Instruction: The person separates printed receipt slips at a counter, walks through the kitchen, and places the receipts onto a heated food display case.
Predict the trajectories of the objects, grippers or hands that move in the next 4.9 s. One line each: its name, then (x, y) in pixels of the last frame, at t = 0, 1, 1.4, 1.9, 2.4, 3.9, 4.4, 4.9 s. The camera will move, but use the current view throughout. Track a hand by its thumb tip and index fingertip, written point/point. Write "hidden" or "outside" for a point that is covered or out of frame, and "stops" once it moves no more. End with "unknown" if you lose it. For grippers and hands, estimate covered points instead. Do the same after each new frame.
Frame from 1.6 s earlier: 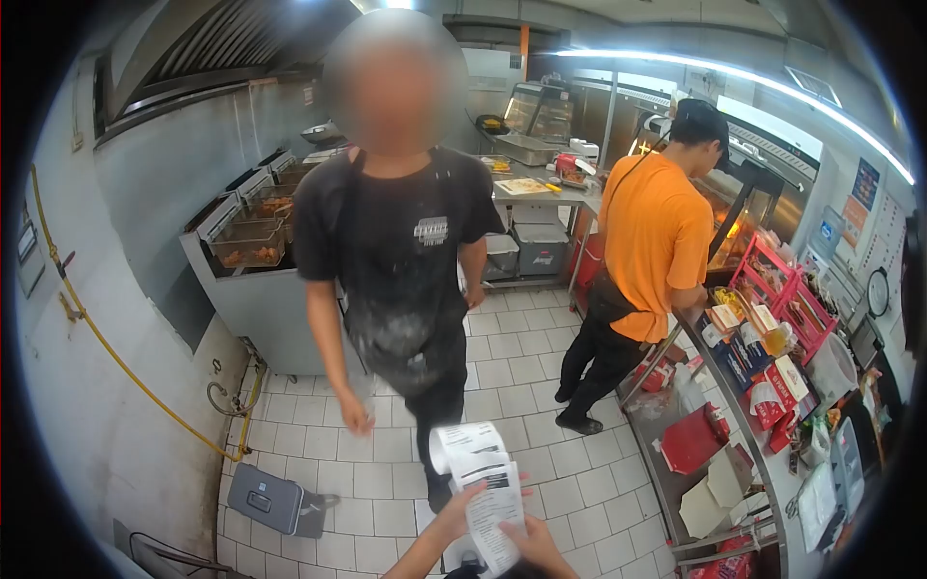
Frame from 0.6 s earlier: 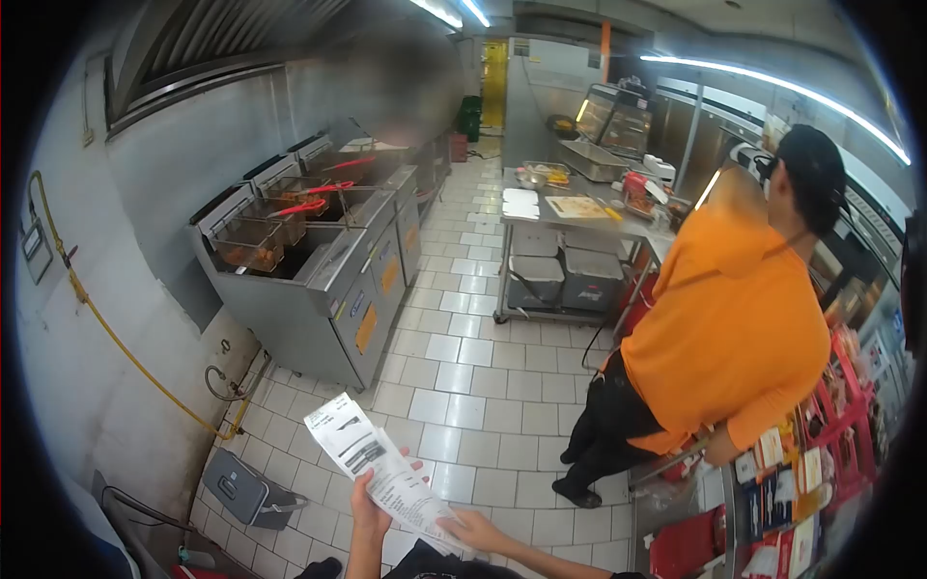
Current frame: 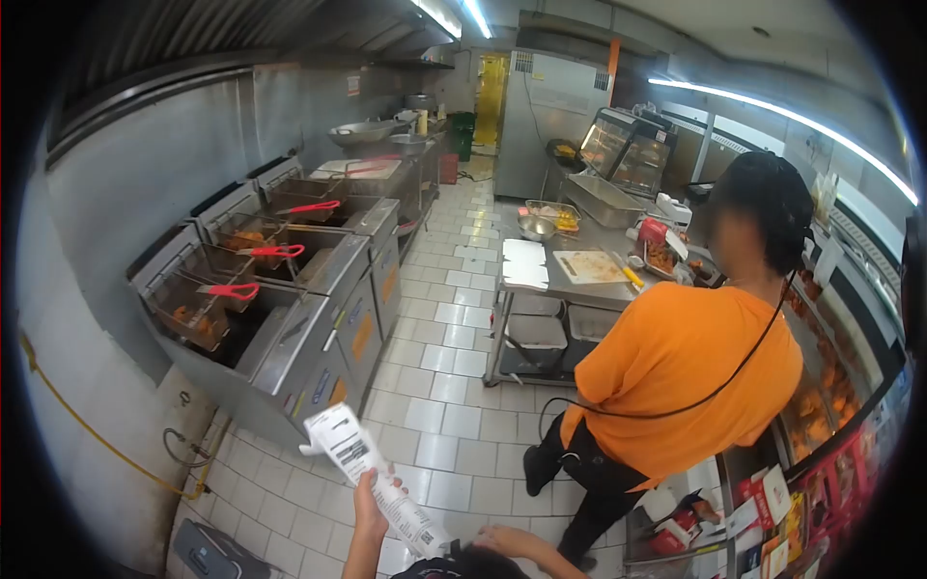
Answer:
bunch of printed receipts: (374, 478) (408, 247) (458, 190) (462, 158) (478, 141) (450, 132) stops
left hand: (371, 471)/(384, 465) (404, 246)/(406, 254) (444, 191)/(443, 200) (450, 166)/(450, 173) (468, 142)/(467, 149) (451, 130)/(452, 134) stops
right hand: (474, 543)/(481, 536) (421, 236)/(422, 248) (471, 184)/(472, 183) (478, 148)/(478, 149) (496, 137)/(495, 137) (422, 121)/(421, 122) (422, 117)/(422, 117) (429, 117)/(429, 117)

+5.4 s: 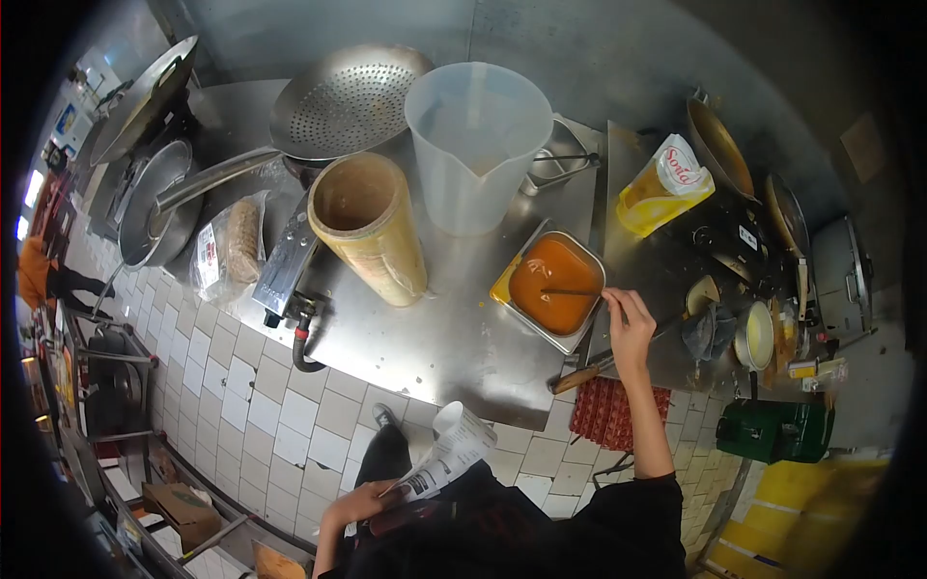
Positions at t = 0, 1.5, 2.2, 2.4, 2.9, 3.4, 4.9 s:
bunch of printed receipts: (442, 456) (409, 446) (354, 443) (260, 431) (138, 462) (81, 421) (47, 340)
left hand: (407, 490)/(409, 491) (380, 488)/(386, 476) (334, 481)/(348, 482) (263, 461)/(282, 464) (137, 464)/(143, 454) (79, 422)/(86, 415) (46, 338)/(47, 342)
right hand: (612, 298)/(611, 292) (617, 309)/(612, 308) (635, 341)/(630, 335) (603, 345)/(603, 337) (158, 401)/(163, 384) (84, 385)/(81, 387) (57, 272)/(58, 272)

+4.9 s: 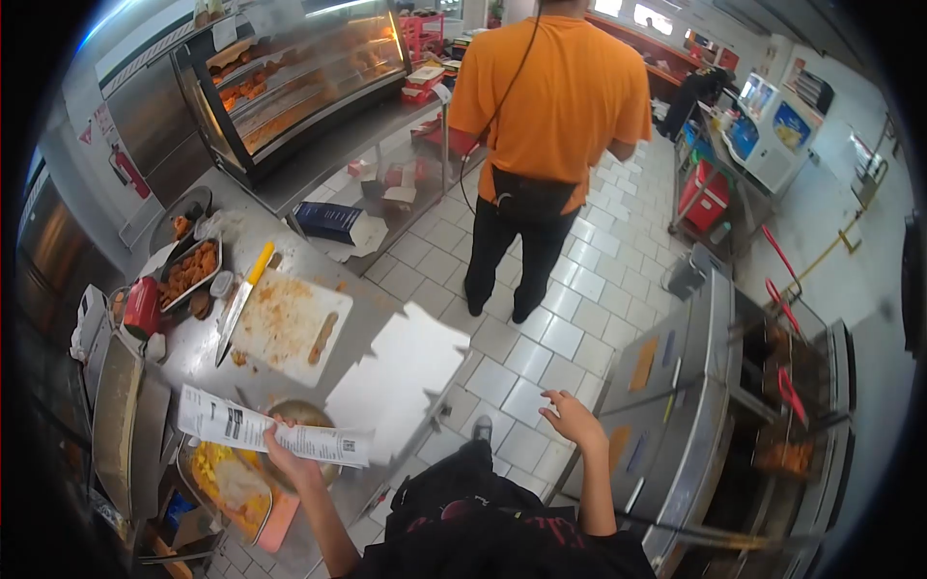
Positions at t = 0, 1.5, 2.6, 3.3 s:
bunch of printed receipts: (268, 430) (185, 230) (233, 114) (245, 114)
left hand: (274, 423)/(270, 409) (204, 219)/(201, 233) (263, 115)/(255, 125) (256, 112)/(261, 118)
right hand: (540, 411)/(544, 395) (286, 13)/(284, 11) outside outside

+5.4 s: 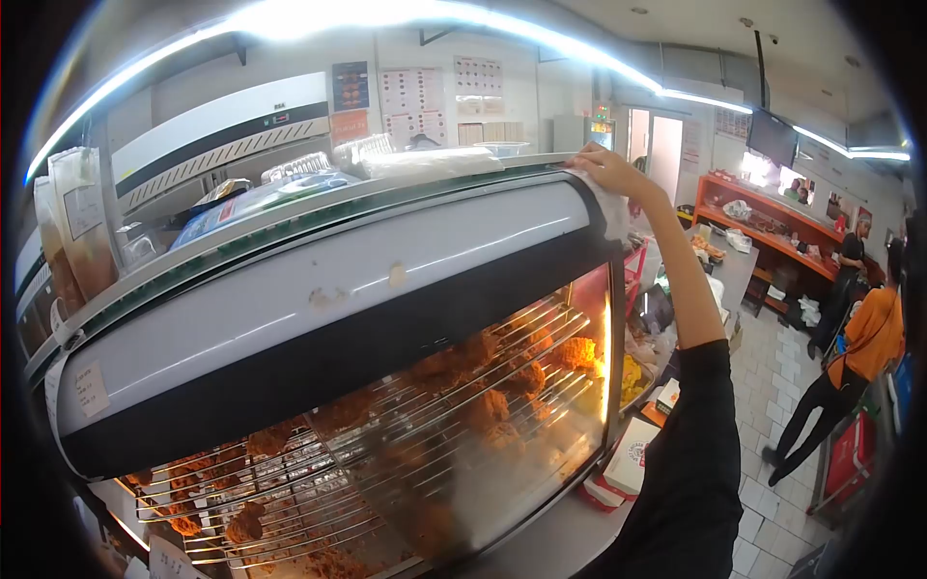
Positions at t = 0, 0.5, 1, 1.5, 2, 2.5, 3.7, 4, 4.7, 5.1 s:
bunch of printed receipts: hidden hidden outside hidden hidden outside (265, 533) (286, 540) (282, 542) (282, 547)
short itemized receipt: (55, 391) (55, 391) (55, 391) (70, 424) (150, 385) (557, 236) hidden hidden hidden hidden
receipt slip with black header: hidden hidden hidden hidden hidden hidden (377, 549) (391, 559) (595, 236) (598, 232)

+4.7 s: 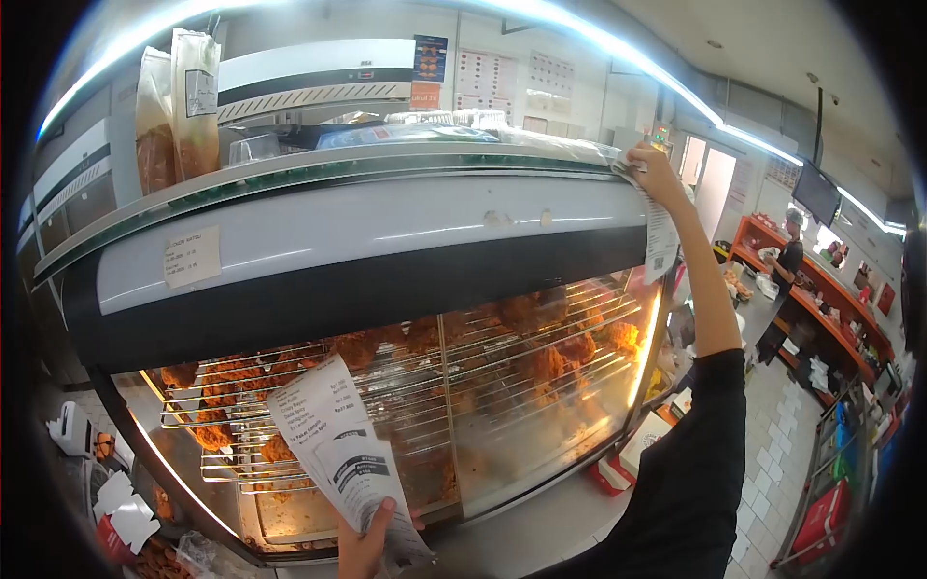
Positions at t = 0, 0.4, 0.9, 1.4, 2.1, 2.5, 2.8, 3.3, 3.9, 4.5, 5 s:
bunch of printed receipts: (345, 456) (333, 465) (312, 436) (341, 444) (345, 452) (332, 452) (338, 455) (337, 426) (365, 449) (364, 452) (330, 439)
receipt slip with black header: hidden hidden (358, 489) (586, 267) (635, 238) (640, 229) (640, 234) (577, 294) stops
receipt slip with black header: hidden hidden hidden hidden hidden hidden hidden (379, 489) (603, 229) (598, 220) (559, 259)
left hand: (386, 502)/(378, 493) (344, 492)/(370, 494) (374, 492)/(366, 478) (402, 509)/(403, 503) (401, 510)/(399, 502) (391, 510)/(384, 500) (374, 496)/(383, 492) (400, 502)/(391, 484) (408, 512)/(407, 507) (378, 492)/(408, 491) (396, 518)/(381, 494)
right hand: (629, 168)/(625, 154) (641, 179)/(626, 170) (598, 183)/(593, 171) (593, 170)/(585, 158) (620, 159)/(618, 154) (624, 176)/(597, 167) (637, 174)/(617, 157) (395, 452)/(406, 430) (578, 164)/(572, 156) (598, 171)/(574, 164) (393, 470)/(381, 438)

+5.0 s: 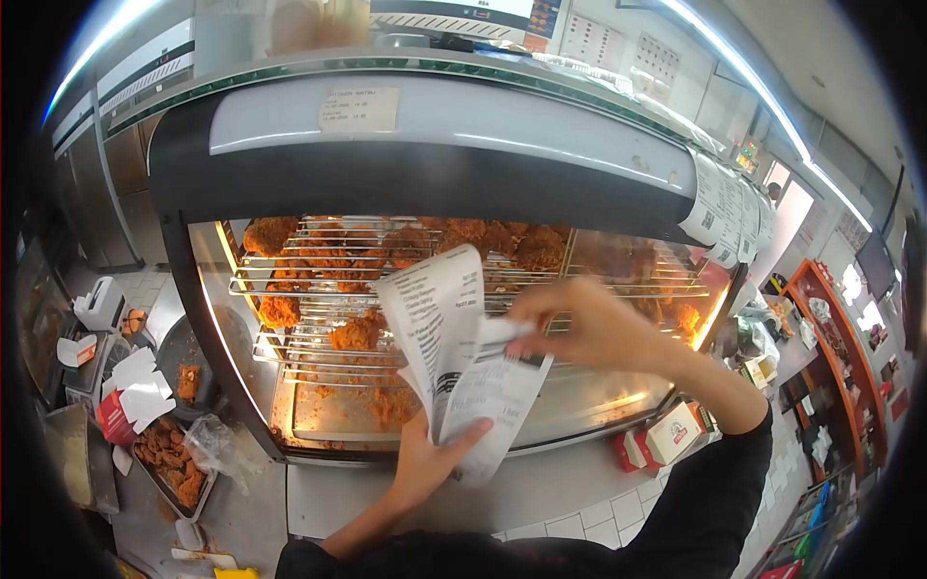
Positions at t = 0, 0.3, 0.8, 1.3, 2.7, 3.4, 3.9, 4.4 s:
bunch of printed receipts: (435, 326) (428, 347) (423, 350) (404, 329) (440, 430) (441, 443) (423, 415) (362, 436)
receipt slip with black header: (495, 398) (667, 191) (704, 206) stops
receipt slip with black header: hidden hidden hidden (450, 416) (469, 461) (483, 420) (456, 498) (451, 503)
left hand: (480, 418)/(467, 393) (468, 420)/(464, 409) (445, 398)/(450, 392) (454, 413)/(443, 393) (455, 462)/(470, 429) (476, 484)/(484, 451) (429, 429)/(450, 425) (359, 432)/(383, 431)
right hand: (517, 356)/(509, 325) (669, 118)/(669, 104) (689, 147)/(665, 129) (469, 389)/(463, 355) (493, 413)/(471, 409) (519, 416)/(495, 404) (481, 448)/(471, 430) (469, 511)/(473, 496)

